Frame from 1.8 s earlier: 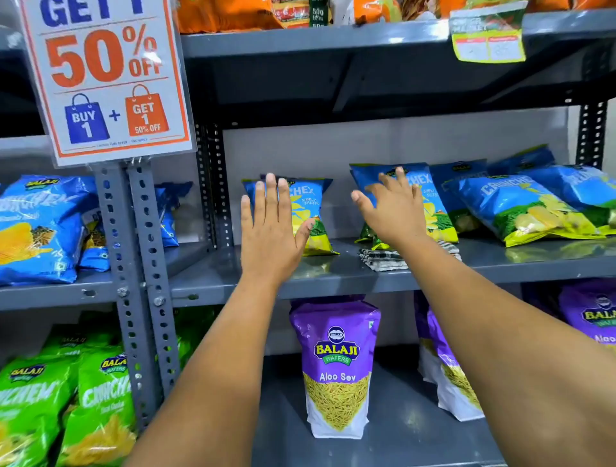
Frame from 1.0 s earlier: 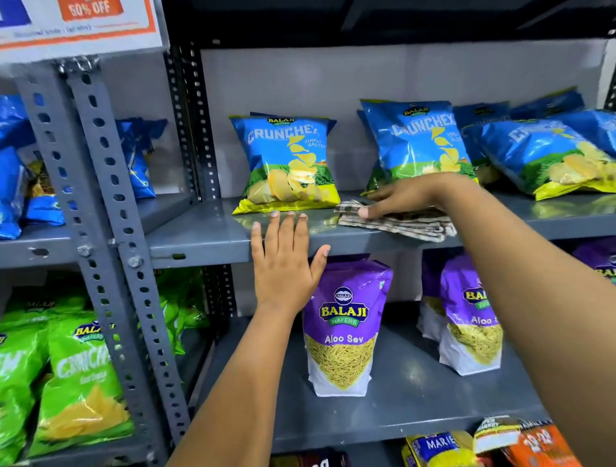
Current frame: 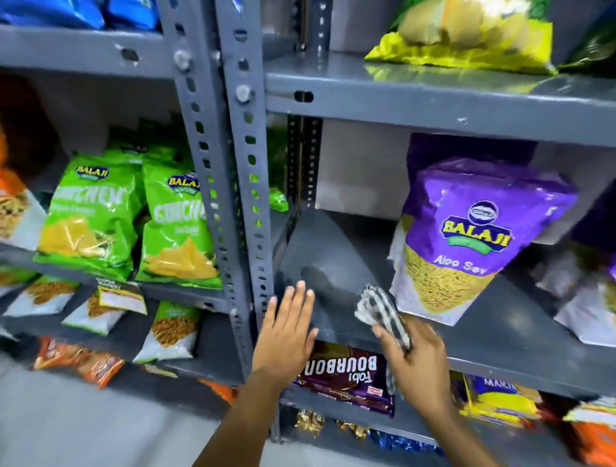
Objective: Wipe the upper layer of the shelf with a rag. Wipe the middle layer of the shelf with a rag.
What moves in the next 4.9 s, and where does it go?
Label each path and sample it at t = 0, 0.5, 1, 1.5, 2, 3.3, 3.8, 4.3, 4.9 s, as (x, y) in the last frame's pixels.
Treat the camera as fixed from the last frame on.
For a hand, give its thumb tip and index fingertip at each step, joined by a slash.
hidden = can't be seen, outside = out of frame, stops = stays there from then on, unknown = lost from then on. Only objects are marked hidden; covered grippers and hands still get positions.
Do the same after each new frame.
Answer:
black-and-white checkered rag: (383, 316) (345, 226) (344, 227) (310, 239) (311, 265) (325, 293) (346, 303) (373, 347) (437, 353)
left hand: (314, 319)/(302, 283) (317, 331)/(298, 299) (315, 331)/(295, 300) (315, 331)/(294, 300) (287, 338)/(259, 309) (290, 352)/(262, 311) (287, 354)/(269, 313) (331, 317)/(328, 298) (374, 322)/(368, 303)
right hand: (376, 327)/(382, 328) (341, 226)/(354, 234) (346, 239)/(347, 234) (310, 243)/(304, 230) (306, 271)/(298, 258) (319, 291)/(309, 278) (338, 299)/(326, 288) (371, 350)/(357, 333) (435, 365)/(420, 345)

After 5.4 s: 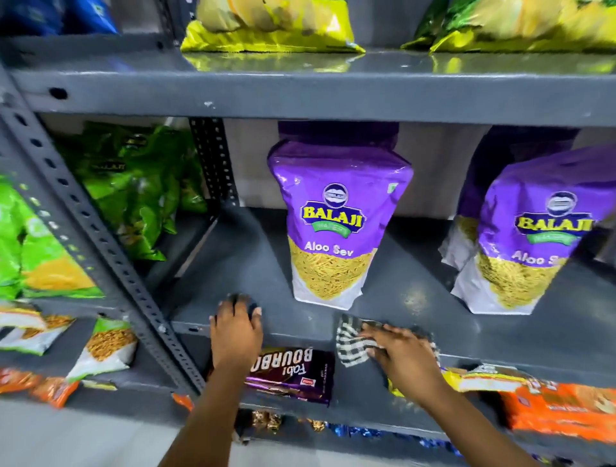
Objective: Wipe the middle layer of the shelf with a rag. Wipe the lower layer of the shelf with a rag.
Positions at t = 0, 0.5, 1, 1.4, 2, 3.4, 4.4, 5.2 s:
black-and-white checkered rag: (366, 343) (235, 315) (264, 253) (257, 270) (321, 340) (394, 275) (343, 325) (377, 320)
left hand: (256, 311)/(244, 299) (217, 306)/(205, 282) (217, 299)/(204, 281) (215, 299)/(203, 279) (260, 303)/(246, 283) (286, 301)/(270, 291) (285, 300)/(267, 281) (283, 302)/(266, 284)
right hand: (366, 347)/(355, 326) (248, 300)/(243, 279) (247, 258)/(268, 237) (239, 284)/(258, 258) (337, 364)/(312, 326) (397, 281)/(375, 265) (351, 344)/(330, 309) (393, 337)/(390, 313)

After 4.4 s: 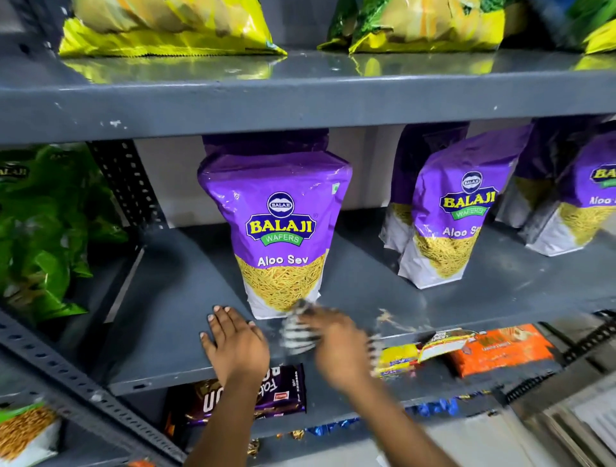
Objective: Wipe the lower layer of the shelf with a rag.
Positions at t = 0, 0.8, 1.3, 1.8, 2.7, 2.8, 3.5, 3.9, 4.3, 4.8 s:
black-and-white checkered rag: (313, 332) (344, 318) (357, 318) (439, 314) (464, 222) (461, 223) (539, 293) (504, 232) (516, 290) (489, 238)
left hand: (247, 321)/(223, 306) (245, 324)/(223, 309) (291, 337)/(257, 320) (400, 305)/(386, 288) (412, 292)/(387, 291) (410, 290)/(386, 291) (401, 296)/(381, 283) (402, 296)/(382, 284) (402, 293)/(381, 280) (416, 287)/(380, 282)
right hand: (325, 349)/(298, 320) (362, 332)/(355, 309) (370, 327)/(362, 301) (465, 331)/(445, 320) (459, 228)/(446, 219) (464, 228)/(450, 220) (561, 292)/(529, 290) (517, 228)/(498, 218) (534, 280)/(495, 275) (508, 232)/(486, 229)

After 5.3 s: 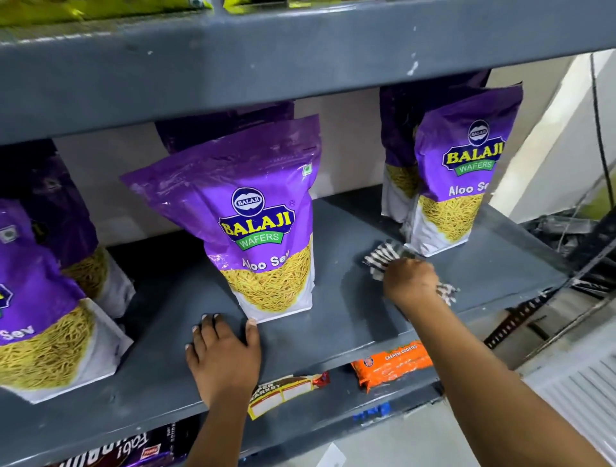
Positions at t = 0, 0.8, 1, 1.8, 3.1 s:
black-and-white checkered rag: (397, 265) (379, 304) (507, 293) (377, 325) outside
left hand: (247, 324)/(216, 317) (246, 325)/(217, 319) (245, 335)/(217, 322) (165, 399)/(148, 381) (84, 461)/(77, 411)
right hand: (400, 277)/(403, 268) (395, 328)/(366, 297) (524, 324)/(500, 283) (397, 356)/(377, 333) outside

